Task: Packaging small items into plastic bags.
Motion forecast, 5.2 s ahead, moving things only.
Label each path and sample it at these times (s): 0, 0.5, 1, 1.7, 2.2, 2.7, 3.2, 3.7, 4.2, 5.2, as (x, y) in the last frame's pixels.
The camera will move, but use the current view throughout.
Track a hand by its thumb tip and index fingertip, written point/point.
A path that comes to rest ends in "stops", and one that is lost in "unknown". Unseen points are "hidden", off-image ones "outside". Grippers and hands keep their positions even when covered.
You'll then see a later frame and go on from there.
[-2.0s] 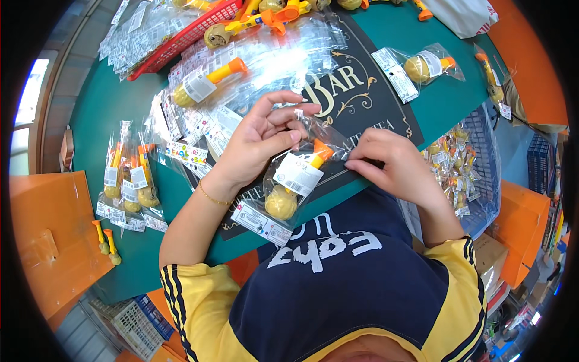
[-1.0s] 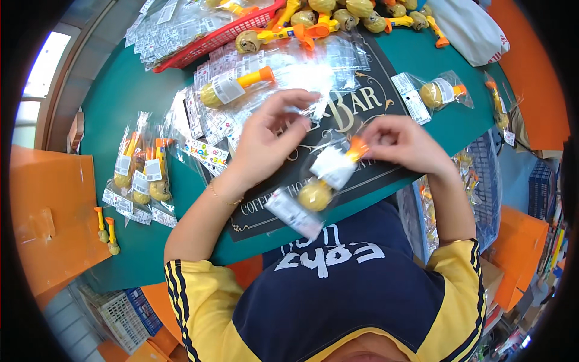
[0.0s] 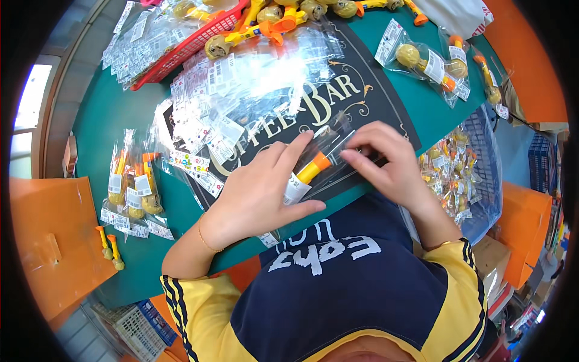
bagged yellow and orange toy: (299, 184) (282, 213) (280, 209) (283, 209) (287, 204) (288, 196) (290, 201) (286, 202) (296, 196) (295, 193)
left hand: (315, 203)/(307, 135) (320, 169)/(306, 134) (306, 149)/(304, 149) (308, 152)/(312, 147) (307, 150)/(312, 148) (287, 122)/(295, 121) (292, 125)/(301, 124) (287, 127)/(295, 126) (280, 123)/(289, 121) (299, 136)/(310, 128)
right hand: (349, 155)/(350, 142) (323, 191)/(317, 184) (319, 188)/(316, 181) (328, 152)/(323, 139) (378, 118)/(377, 112) (417, 193)/(409, 185) (356, 196)/(364, 189) (330, 170)/(332, 164) (340, 164)/(338, 166) (335, 149)/(334, 150)

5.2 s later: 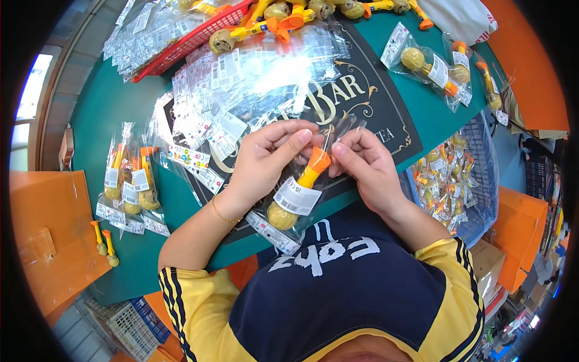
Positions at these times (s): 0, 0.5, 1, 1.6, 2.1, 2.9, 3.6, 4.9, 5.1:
bagged yellow and orange toy: (299, 192) (304, 190) (304, 193) (306, 200) (306, 199) (407, 89) (468, 81) stops
bagged yellow and orange toy: (129, 191) (129, 191) (129, 191) (129, 191) (129, 191) (129, 191) (131, 184) (303, 185) (301, 192)
left hand: (304, 133)/(313, 127) (292, 132)/(303, 130) (289, 130)/(290, 136) (297, 134)/(303, 142) (316, 145)/(323, 140) (287, 150)/(293, 120) (143, 177)/(139, 178) (317, 201)/(301, 154) (299, 180)/(295, 156)
right hand: (339, 149)/(338, 149) (349, 150)/(348, 147) (356, 161)/(354, 173) (357, 154)/(348, 133) (336, 158)/(338, 141) (388, 95)/(396, 72) (407, 96)/(414, 70) (353, 175)/(343, 163) (347, 178)/(345, 170)

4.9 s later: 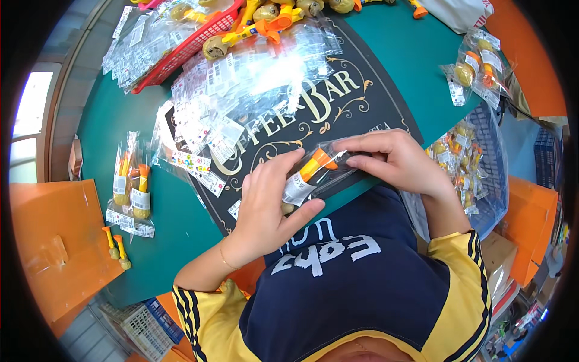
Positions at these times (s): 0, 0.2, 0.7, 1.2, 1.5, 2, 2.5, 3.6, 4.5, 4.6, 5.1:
bagged yellow and orange toy: (299, 185) (298, 192) (302, 199) (303, 198) (304, 198) (295, 193) (291, 199) (296, 199) (309, 193) (308, 198) (305, 198)
left hand: (316, 200)/(297, 154) (297, 179)/(293, 156) (295, 180)/(294, 176) (297, 179)/(297, 176) (299, 179)/(299, 176) (290, 168)/(290, 164) (295, 160)/(289, 150) (312, 139)/(318, 135) (307, 125)/(315, 120) (317, 138)/(323, 130) (310, 129)/(315, 123)
right hand: (351, 172)/(341, 161) (346, 175)/(344, 168) (348, 174)/(356, 167) (345, 172)/(341, 158) (342, 191)/(321, 169) (336, 172)/(316, 158) (334, 173)/(331, 166) (328, 134)/(327, 127) (360, 184)/(355, 178) (342, 178)/(339, 169) (334, 178)/(337, 180)

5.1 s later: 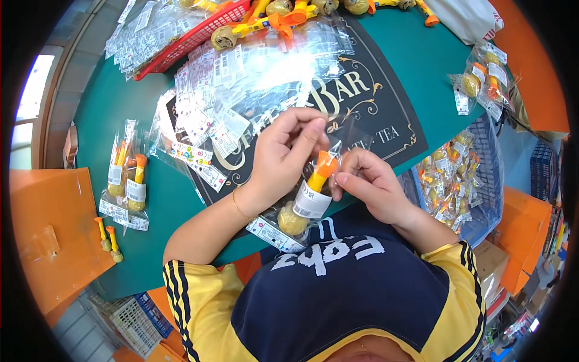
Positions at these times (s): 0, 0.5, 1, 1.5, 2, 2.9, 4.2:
bagged yellow and orange toy: (312, 197) (317, 200) (319, 194) (323, 187) (325, 192) (320, 174) (439, 86)
bagged yellow and orange toy: (137, 188) (137, 188) (137, 188) (137, 188) (137, 188) (137, 188) (192, 188)
left hand: (320, 127)/(325, 121) (321, 131)/(326, 123) (319, 122)/(325, 117) (324, 134)/(327, 130) (310, 135)/(314, 139) (316, 135)/(327, 115) (203, 186)/(189, 166)
right hand: (341, 178)/(343, 180) (340, 182)/(349, 177) (351, 157)/(352, 153) (357, 150)/(360, 153) (365, 155)/(356, 158) (382, 163)/(379, 152) (372, 134)/(372, 123)

